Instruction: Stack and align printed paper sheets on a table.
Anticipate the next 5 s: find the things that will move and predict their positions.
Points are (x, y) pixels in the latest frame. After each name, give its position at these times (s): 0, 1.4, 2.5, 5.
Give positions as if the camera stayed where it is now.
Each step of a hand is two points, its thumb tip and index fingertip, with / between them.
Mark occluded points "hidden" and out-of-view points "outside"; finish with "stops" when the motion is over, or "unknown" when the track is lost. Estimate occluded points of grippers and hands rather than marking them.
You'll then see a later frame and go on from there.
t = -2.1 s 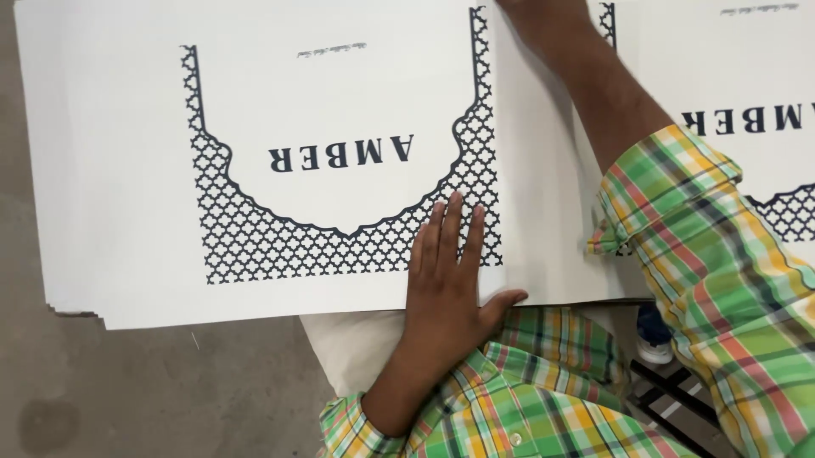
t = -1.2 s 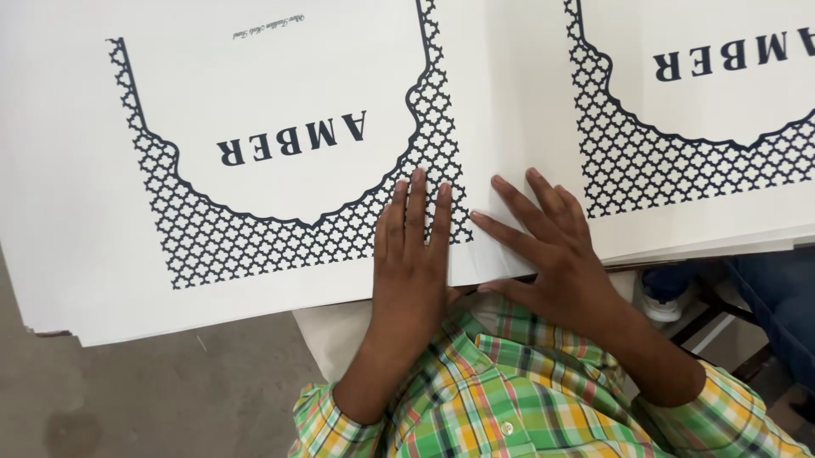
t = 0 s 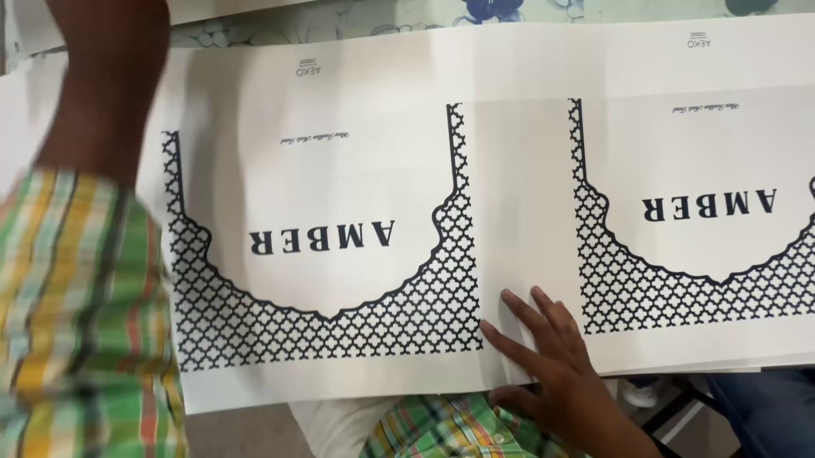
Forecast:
white AMBER printed sheet: (229, 8) (253, 276) (257, 330) (257, 330)
left hand: (190, 21)/outside (330, 396)/(339, 370) outside (459, 131)/(459, 89)
right hand: (490, 401)/(482, 328) (483, 312)/(507, 250) (470, 318)/(508, 243) unknown

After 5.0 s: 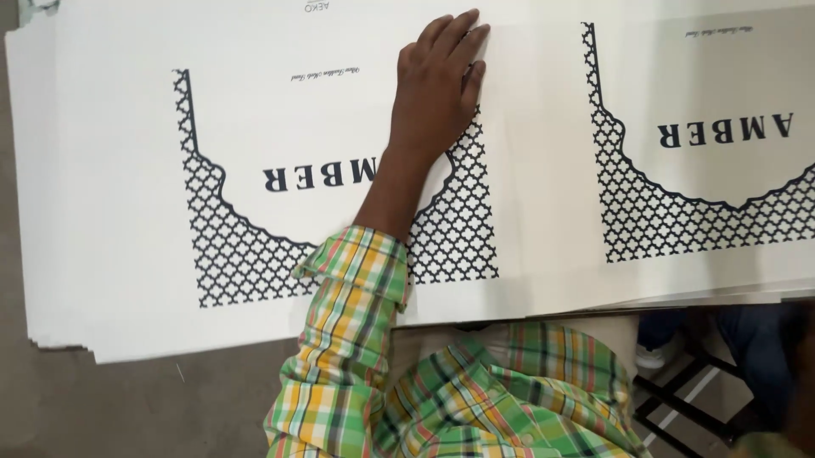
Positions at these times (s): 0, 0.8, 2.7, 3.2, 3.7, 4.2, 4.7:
left hand: (481, 68)/(482, 26) (492, 93)/(479, 42) unknown

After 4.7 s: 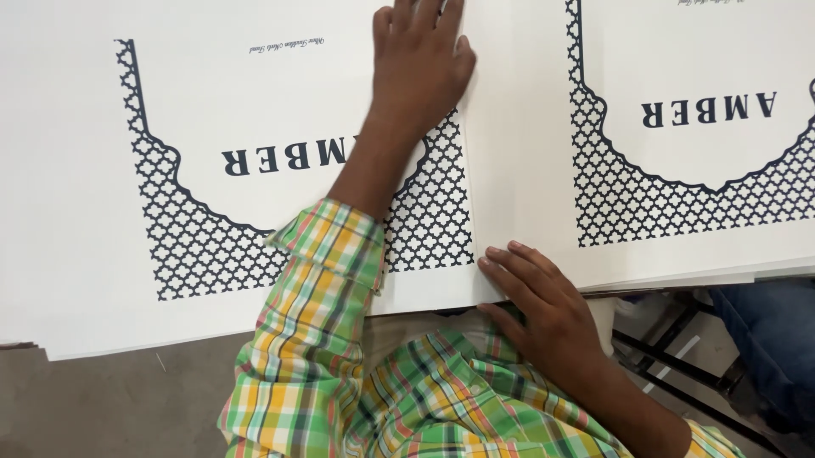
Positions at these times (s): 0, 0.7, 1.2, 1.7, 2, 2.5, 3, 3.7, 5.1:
white AMBER printed sheet: (669, 114) (688, 98) stops
white AMBER printed sheet: hidden hidden hidden hidden hidden hidden hidden (391, 203) (222, 150)
left hand: (467, 38)/outside (488, 30)/outside (472, 274)/(440, 211) (484, 283)/(430, 205) (443, 250)/(417, 179) unknown
right hand: (483, 308)/(487, 263) (484, 310)/(485, 260) (489, 253)/(486, 233) (448, 47)/(493, 53) (479, 245)/(523, 241) (481, 300)/(521, 282) (482, 288)/(520, 270) (488, 233)/(501, 169) (435, 263)/(452, 196)

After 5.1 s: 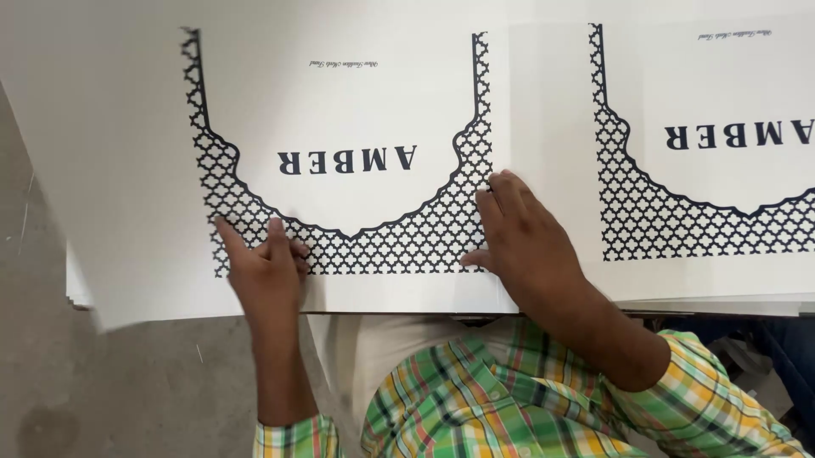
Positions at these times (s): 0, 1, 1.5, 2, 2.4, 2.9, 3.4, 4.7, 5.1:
white AMBER printed sheet: (306, 153) (311, 157) (320, 162) stops
left hand: (283, 221)/(225, 222) (315, 230)/(274, 204) (491, 124)/(503, 96) (489, 119)/(492, 100) (493, 122)/(491, 100) (488, 120)/(489, 101) (487, 118)/(488, 101) (494, 131)/(493, 103) (489, 125)/(491, 105)
right hand: (464, 262)/(482, 201) (461, 255)/(474, 191) (472, 249)/(482, 189) (476, 239)/(485, 189) (482, 236)/(485, 191) stops

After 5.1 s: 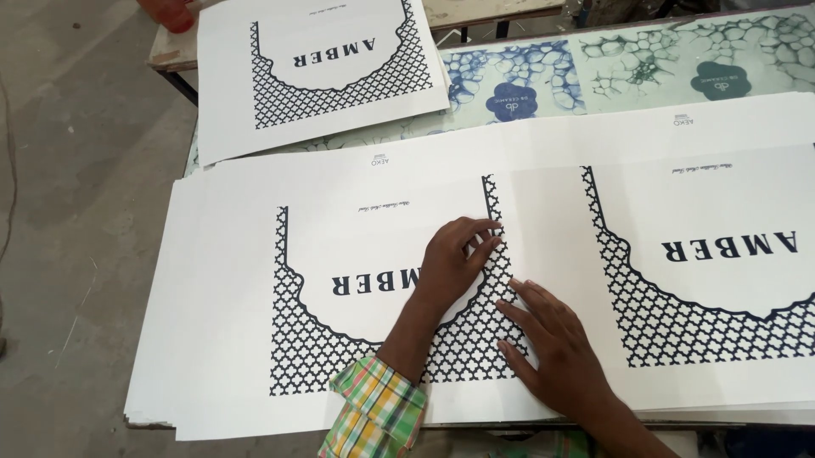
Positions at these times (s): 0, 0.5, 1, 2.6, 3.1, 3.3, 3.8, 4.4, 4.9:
white AMBER printed sheet: hidden hidden hidden hidden hidden hidden (730, 241) (713, 255) (728, 250)
left hand: (498, 242)/(498, 226) (500, 246)/(500, 229) (499, 247)/(499, 231) (512, 254)/(510, 221) (500, 239)/(499, 201) (497, 230)/(499, 198) (492, 208)/(488, 184) (501, 216)/(495, 179) (495, 214)/(492, 189)

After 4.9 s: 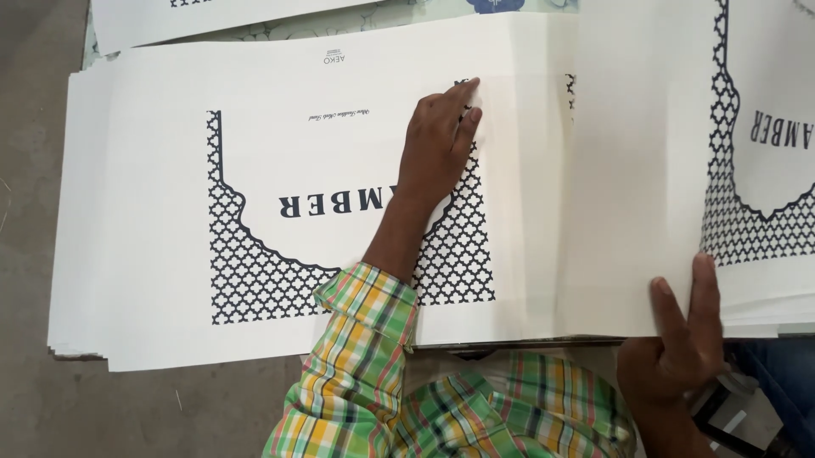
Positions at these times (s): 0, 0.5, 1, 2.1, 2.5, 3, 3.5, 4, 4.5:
white AMBER printed sheet: (719, 146) (685, 169) (681, 169) (677, 172) (673, 170) stops
left hand: (477, 112)/(475, 82) (486, 115)/(471, 68) (494, 134)/(481, 88) (494, 130)/(483, 85) (492, 129)/(482, 84) (494, 130)/(484, 86) (494, 133)/(483, 89) stops
right hand: (667, 312)/(656, 277) (619, 328)/(600, 295) (611, 332)/(581, 296) (605, 337)/(580, 298) (514, 347)/(514, 308) stops

